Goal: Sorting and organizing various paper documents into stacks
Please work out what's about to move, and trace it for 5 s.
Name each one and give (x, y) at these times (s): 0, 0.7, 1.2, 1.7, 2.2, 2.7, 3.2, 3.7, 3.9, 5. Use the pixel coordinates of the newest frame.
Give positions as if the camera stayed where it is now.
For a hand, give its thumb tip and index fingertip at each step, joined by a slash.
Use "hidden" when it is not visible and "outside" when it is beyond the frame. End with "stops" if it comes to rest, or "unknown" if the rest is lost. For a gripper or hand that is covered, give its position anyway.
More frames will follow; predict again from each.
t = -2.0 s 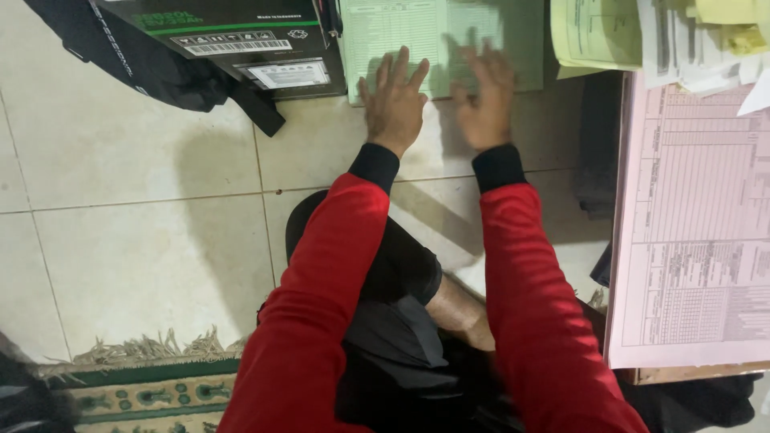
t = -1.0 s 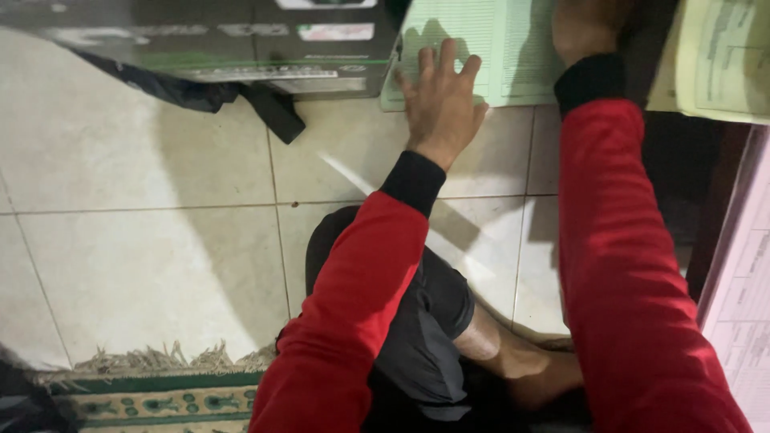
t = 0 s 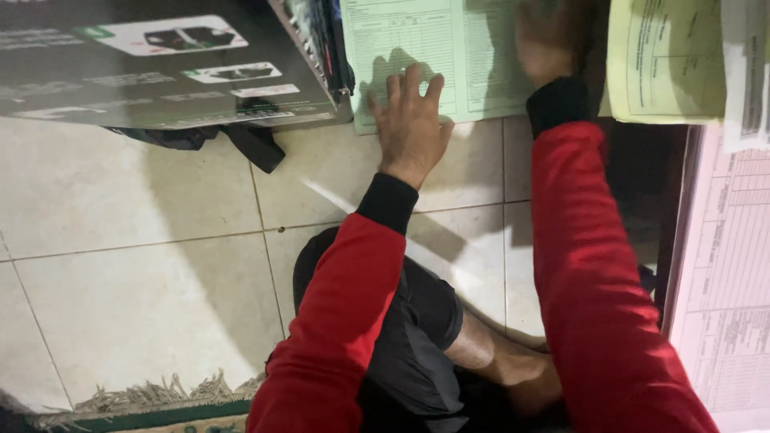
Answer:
pink printed form: (729, 289) (729, 289) (729, 289) (729, 289) (729, 289) (729, 289) (729, 289) (729, 289) (729, 289) (766, 323)
left hand: (449, 124)/(437, 79) (429, 121)/(438, 80) (444, 121)/(436, 80) (450, 119)/(429, 66) (450, 123)/(430, 65) (433, 112)/(432, 65) (442, 113)/(436, 69) (569, 188)/(570, 148) outside/(766, 393) outside
right hand: (515, 15)/outside (464, 64)/(492, 21) (508, 41)/(534, 4) (518, 26)/outside (534, 25)/(555, 32) (439, 62)/(460, 14) (470, 166)/(488, 129) outside outside outside

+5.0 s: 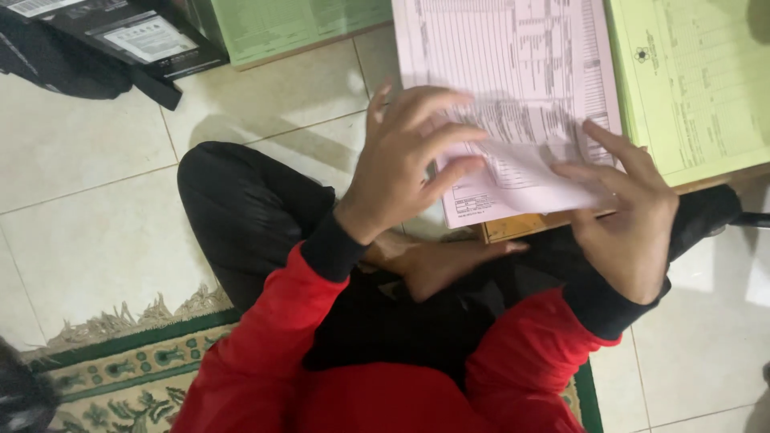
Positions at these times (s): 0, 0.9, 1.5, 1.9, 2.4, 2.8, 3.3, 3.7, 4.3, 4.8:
pink printed form: (511, 96) (311, 81) (314, 39) (308, 26) (308, 13) (291, 1) outside outside stops
yellow printed form: (704, 66) (704, 66) (704, 66) (704, 66) (704, 66) (704, 66) (704, 66) (704, 66) (704, 66) (691, 82)
left hand: (479, 160)/(472, 122) (282, 128)/(280, 121) (299, 73)/(268, 72) (296, 52)/(281, 57) (292, 39)/(295, 58) (242, 15)/(254, 60) (260, 17)/(273, 19) (268, 22)/(260, 26) (612, 176)/(647, 98) (698, 169)/(741, 90)
right hand: (584, 204)/(562, 157) (420, 237)/(420, 223) (316, 166)/(316, 139) (330, 89)/(340, 66) (333, 55)/(333, 40) (326, 8)/(331, 12) (344, 0)/(351, 3) (277, 123)/(271, 95) (729, 172)/(744, 157) outside

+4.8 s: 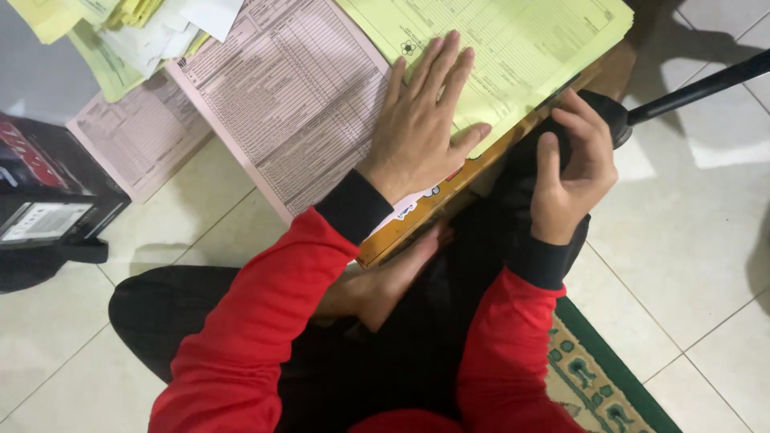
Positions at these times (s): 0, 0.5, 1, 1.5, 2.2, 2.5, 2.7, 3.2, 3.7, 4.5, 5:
yellow printed form: (487, 36) (497, 44) (359, 171) (302, 242) (145, 217) (130, 178) (142, 158) (139, 129) (150, 126) (152, 124) (145, 133)
left hand: (491, 125)/(471, 47) (435, 59)/(449, 38) (301, 221)/(292, 220) (89, 379)/(152, 337) (20, 368)/outside (73, 266)/(26, 251) (103, 230)/(62, 210) (97, 185)/(66, 192) (150, 198)/(153, 207) (91, 182)/(120, 196) (87, 182)/(115, 199)
right hand: (551, 130)/(555, 114) (574, 134)/(566, 118) (532, 139)/(456, 133) (351, 234)/(336, 214) (195, 261)/(199, 240) (208, 209)/(210, 195) (209, 183)/(213, 178) (180, 150)/(180, 154) (169, 151)/(170, 151) (172, 133)/(172, 141) (172, 143)/(175, 148)

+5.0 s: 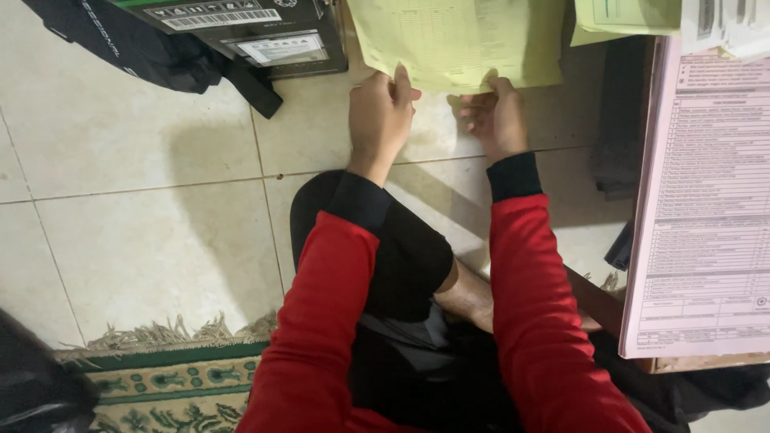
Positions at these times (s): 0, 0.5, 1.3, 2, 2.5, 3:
yellow printed form: (457, 34) (456, 20) (451, 4) outside outside outside
left hand: (406, 69)/(407, 105) (406, 65)/(385, 68) (366, 50)/(369, 73) (352, 47)/(370, 71) (374, 62)/(390, 76) (564, 236)/(571, 198)
right hand: (490, 77)/(481, 80) (492, 72)/(519, 60) (574, 44)/(555, 23) (559, 59)/(555, 40) (461, 173)/(484, 121) outside

